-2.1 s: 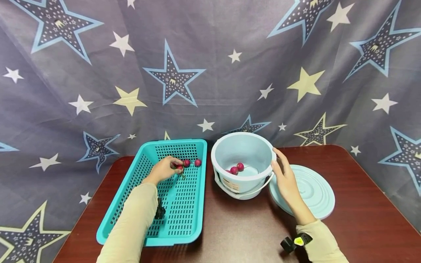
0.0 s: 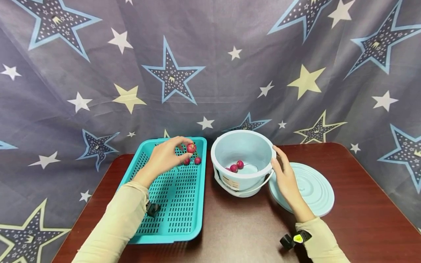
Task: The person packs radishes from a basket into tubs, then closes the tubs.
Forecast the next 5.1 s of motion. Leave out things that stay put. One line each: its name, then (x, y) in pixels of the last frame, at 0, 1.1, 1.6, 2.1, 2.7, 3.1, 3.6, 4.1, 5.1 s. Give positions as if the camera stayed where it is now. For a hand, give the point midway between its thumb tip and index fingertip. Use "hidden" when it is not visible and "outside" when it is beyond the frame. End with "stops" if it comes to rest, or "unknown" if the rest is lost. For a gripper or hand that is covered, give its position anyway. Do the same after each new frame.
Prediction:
red radish: (191, 148) (230, 147) (248, 156) (252, 166) hidden hidden hidden hidden hidden
left hand: (189, 149) (227, 148) (245, 156) (249, 166) (233, 153) (208, 148) (183, 153) (172, 158) (170, 160)

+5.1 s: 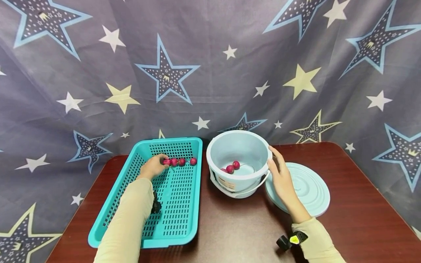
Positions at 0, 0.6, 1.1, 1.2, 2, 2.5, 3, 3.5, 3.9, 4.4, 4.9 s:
red radish: (166, 162) (166, 164) (168, 162) (169, 161) (176, 149) (194, 146) (216, 152) (231, 158) (237, 165) hidden hidden
left hand: (165, 161) (165, 164) (168, 163) (168, 161) (176, 149) (194, 147) (216, 152) (231, 159) (237, 167) (235, 164) (210, 143)

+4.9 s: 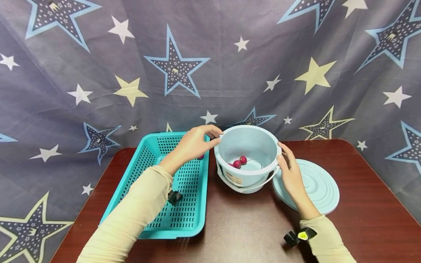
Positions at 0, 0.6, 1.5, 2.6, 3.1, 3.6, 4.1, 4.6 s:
red radish: (182, 156) (182, 156) (182, 156) (180, 156) (184, 154) (187, 150) (196, 144) (212, 143)
left hand: (218, 138) (199, 142) (182, 150) (178, 157) (182, 155) (185, 151) (194, 145) (210, 143)

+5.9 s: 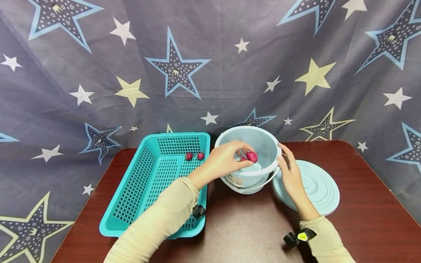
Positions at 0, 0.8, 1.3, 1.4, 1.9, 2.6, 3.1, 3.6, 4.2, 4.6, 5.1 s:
red radish: (189, 156) (189, 156) (189, 156) (189, 156) (189, 156) (189, 156) (189, 156) (189, 156) (191, 152) (191, 149) (193, 146)
left hand: (249, 158) (248, 159) (228, 143) (224, 141) (206, 140) (193, 149) (187, 153) (186, 156) (189, 152) (189, 149) (191, 147)

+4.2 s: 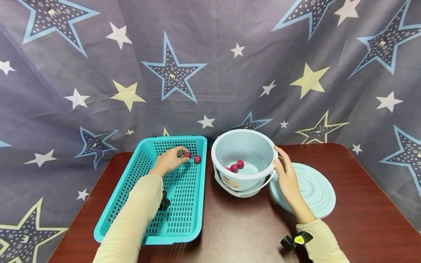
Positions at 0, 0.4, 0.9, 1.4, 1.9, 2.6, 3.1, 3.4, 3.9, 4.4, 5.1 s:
red radish: (187, 156) (188, 152) (189, 150) (197, 149) (213, 147) (242, 151) (256, 161) (254, 169) stops
left hand: (185, 155) (186, 153) (188, 150) (195, 149) (211, 147) (240, 152) (253, 161) (254, 162) (245, 156) (223, 147) (200, 146)

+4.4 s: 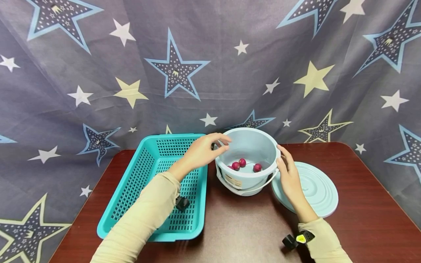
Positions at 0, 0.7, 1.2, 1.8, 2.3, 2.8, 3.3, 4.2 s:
red radish: (200, 158) (200, 158) (200, 158) (199, 157) (200, 157) (198, 158) (195, 152) (215, 143)
left hand: (226, 145) (202, 144) (199, 152) (197, 157) (197, 157) (195, 158) (193, 152) (212, 143)

